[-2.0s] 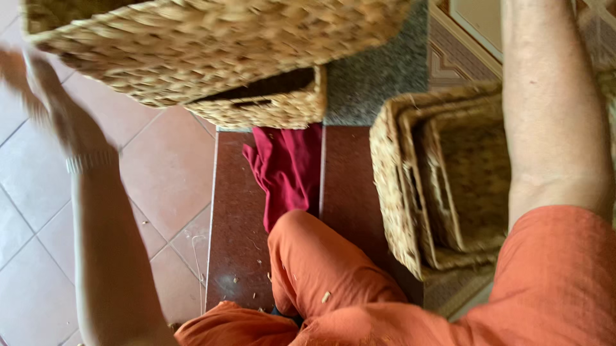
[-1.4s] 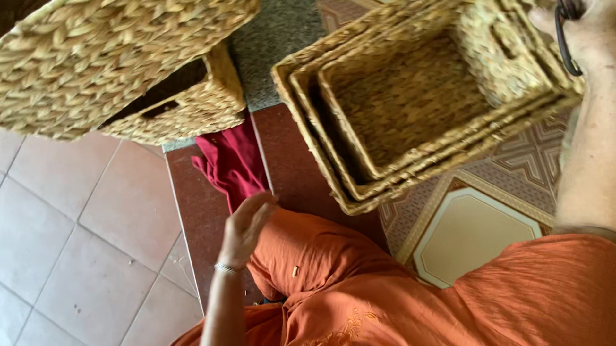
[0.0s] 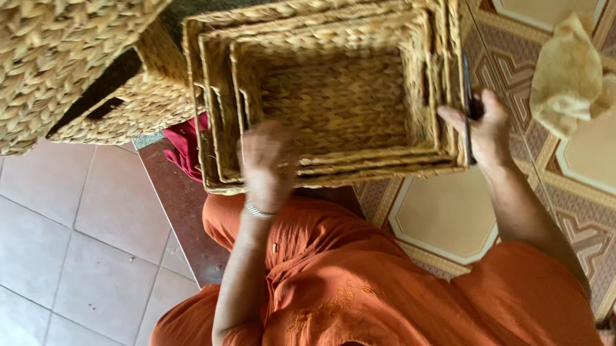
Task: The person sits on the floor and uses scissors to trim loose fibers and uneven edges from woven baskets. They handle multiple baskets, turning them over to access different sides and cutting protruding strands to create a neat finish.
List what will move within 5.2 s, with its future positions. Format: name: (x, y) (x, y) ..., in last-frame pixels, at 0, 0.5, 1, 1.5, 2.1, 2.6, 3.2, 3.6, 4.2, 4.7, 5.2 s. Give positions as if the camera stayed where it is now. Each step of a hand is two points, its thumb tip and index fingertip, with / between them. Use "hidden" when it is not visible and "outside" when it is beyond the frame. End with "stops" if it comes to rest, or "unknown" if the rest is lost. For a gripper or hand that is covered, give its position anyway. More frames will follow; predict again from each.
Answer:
small woven basket: (332, 93) (326, 95) (327, 108) (344, 173) (146, 301) (135, 303) (169, 268) (175, 268) (170, 268) (160, 269) (159, 273)
medium woven basket: (322, 96) (318, 97) (327, 110) (343, 174) (158, 299) (141, 302) (171, 269) (174, 269) (172, 267) (163, 270) (166, 272)
large woven basket: (322, 98) (316, 100) (324, 112) (344, 173) (141, 333) (126, 321) (158, 278) (162, 278) (159, 279) (152, 282) (152, 289)
large dark metal scissors: (469, 106) (456, 100) (464, 94) (545, 128) (223, 195) (102, 234) (165, 201) (169, 216) (154, 216) (149, 209) (147, 214)
left hand: (289, 146)/(285, 131) (334, 155)/(331, 151) (250, 143)/(219, 116) (251, 195)/(246, 195) outside outside (173, 330)/(174, 333) (171, 324)/(171, 329) (173, 328)/(176, 330) (168, 330)/(169, 332) (167, 336)/(168, 333)
right hand: (448, 102)/(458, 100) (429, 104)/(452, 99) (440, 95)/(454, 93) (476, 148)/(485, 134) (223, 209)/(215, 198) (107, 244)/(103, 241) (162, 207)/(161, 204) (171, 209)/(172, 209) (163, 226)/(159, 219) (152, 221)/(154, 215) (145, 226)/(150, 219)

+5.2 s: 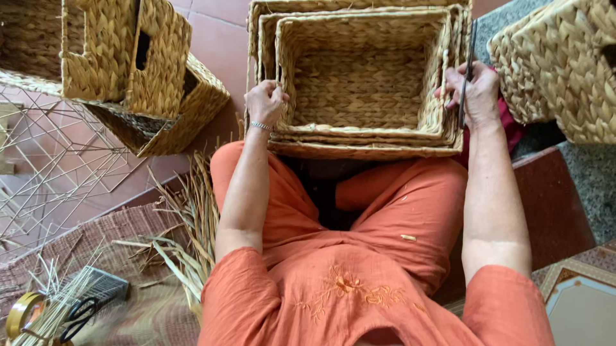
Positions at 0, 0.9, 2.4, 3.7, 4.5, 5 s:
large dark metal scissors: (468, 72) (468, 80) (469, 124) (462, 87) (452, 100) (344, 122)
left hand: (278, 86)/(280, 85) (284, 83)/(285, 79) (438, 124)/(411, 119) (286, 77)/(273, 79) (279, 70)/(271, 84) (277, 61)/(282, 78)
right hand: (449, 69)/(454, 71) (449, 75)/(450, 80) (455, 119)/(472, 121) (441, 83)/(460, 88) (442, 97)/(454, 95) (348, 128)/(351, 111)

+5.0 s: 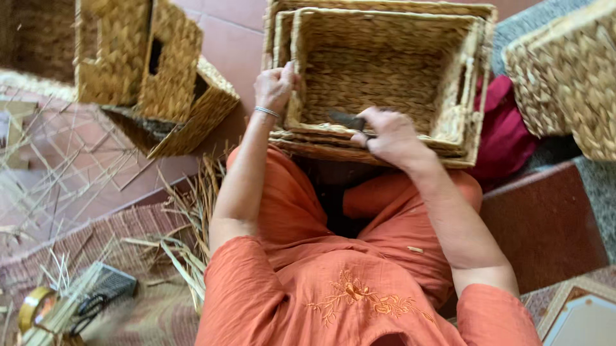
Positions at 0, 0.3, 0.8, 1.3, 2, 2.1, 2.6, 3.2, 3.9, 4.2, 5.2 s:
small woven basket: (380, 75) (380, 76) (377, 73) (381, 63) (375, 69) (375, 68) (387, 61) (381, 68) (384, 68) (381, 77) (380, 59)
large dark metal scissors: (358, 125) (349, 125) (351, 109) (416, 81) (468, 92) (470, 90) (485, 85) (489, 128) (486, 135) (525, 81) (493, 47)
left hand: (291, 63)/(296, 79) (271, 100)/(263, 89) (276, 113)/(274, 103) (305, 90)/(302, 71) (295, 98)/(290, 79) (296, 95)/(291, 79) (369, 117)/(369, 78) (404, 123)/(391, 121) (402, 123)/(389, 128) (398, 142)/(388, 144) (390, 148)/(394, 134)
right hand: (361, 131)/(365, 115) (351, 134)/(345, 123) (349, 121)/(349, 113) (412, 91)/(416, 83) (460, 93)/(469, 92) (460, 93)/(470, 90) (469, 85)/(479, 83) (478, 119)/(495, 123) (472, 129)/(488, 134) (495, 73)/(504, 84) (494, 55)/(505, 38)

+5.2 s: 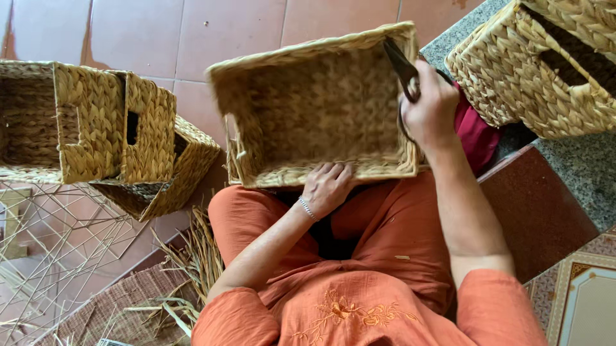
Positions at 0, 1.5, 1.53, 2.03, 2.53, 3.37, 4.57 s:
small woven basket: (320, 106) (403, 199) (400, 197) (394, 200) (393, 201) (414, 212) (374, 181)
medium woven basket: (322, 125) (253, 156) stops
large woven basket: (322, 130) (249, 160) stops
large dark metal scissors: (409, 79) (593, 230) (592, 230) (541, 227) (539, 216) (548, 244) (510, 241)
left hand: (351, 180)/(350, 167) (421, 269)/(410, 261) (423, 257)/(409, 251) (483, 162)/(513, 148) (484, 163)/(513, 157) unknown
right hand: (413, 85)/(415, 70) (559, 232)/(578, 208) (559, 225)/(573, 203) (539, 245)/(554, 213) (553, 222)/(556, 191) (533, 273)/(551, 230) (475, 235)/(488, 220)

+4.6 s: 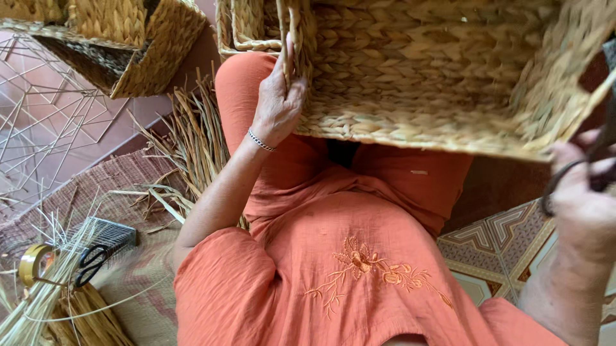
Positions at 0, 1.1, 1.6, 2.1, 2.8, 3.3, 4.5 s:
small woven basket: (438, 67) (431, 85) (430, 89) (437, 92) (411, 80) (426, 69) (441, 47)
large dark metal scissors: (592, 154) (401, 165) (392, 166) (396, 176) (399, 198) (578, 154) (609, 108)
left hand: (296, 80)/(285, 32) (337, 152)/(346, 140) (338, 151)/(347, 144) (341, 149)/(344, 144) (339, 149)/(340, 140) (335, 135)/(344, 131) (346, 117)/(337, 105)
right hand: (545, 145)/(569, 129) (406, 179)/(387, 150) (394, 179)/(374, 148) (390, 190)/(382, 159) (395, 211)/(396, 173) (544, 153)/(574, 144) (589, 115)/(593, 99)

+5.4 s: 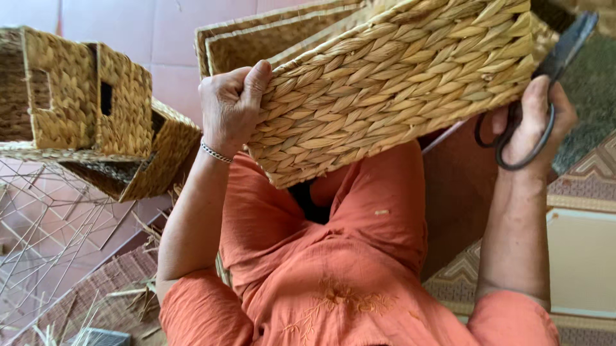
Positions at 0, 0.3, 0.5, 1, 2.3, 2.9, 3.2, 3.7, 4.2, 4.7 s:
small woven basket: (390, 82) (381, 84) (388, 82) (388, 80) (339, 90) (337, 87) (349, 87) (377, 87) (398, 83) (397, 93)
large dark metal scissors: (539, 86) (553, 88) (536, 88) (522, 100) (387, 172) (385, 166) (363, 177) (526, 124) (521, 112) (520, 116)
left hand: (266, 63)/(265, 84) (262, 41)/(267, 65) (266, 45)/(268, 68) (247, 163)/(211, 124) (300, 168)/(284, 149) (300, 167)/(294, 153) (301, 165)/(295, 147) (293, 156)/(297, 142) (327, 165)/(323, 149) (437, 86)/(454, 72)
right hand: (540, 84)/(515, 102) (540, 81)/(525, 96) (520, 78)/(512, 94) (528, 62)/(509, 71) (416, 180)/(366, 156) (391, 169)/(358, 150) (364, 191)/(348, 155) (499, 122)/(512, 107) (483, 136)/(534, 82) (499, 142)/(537, 89)

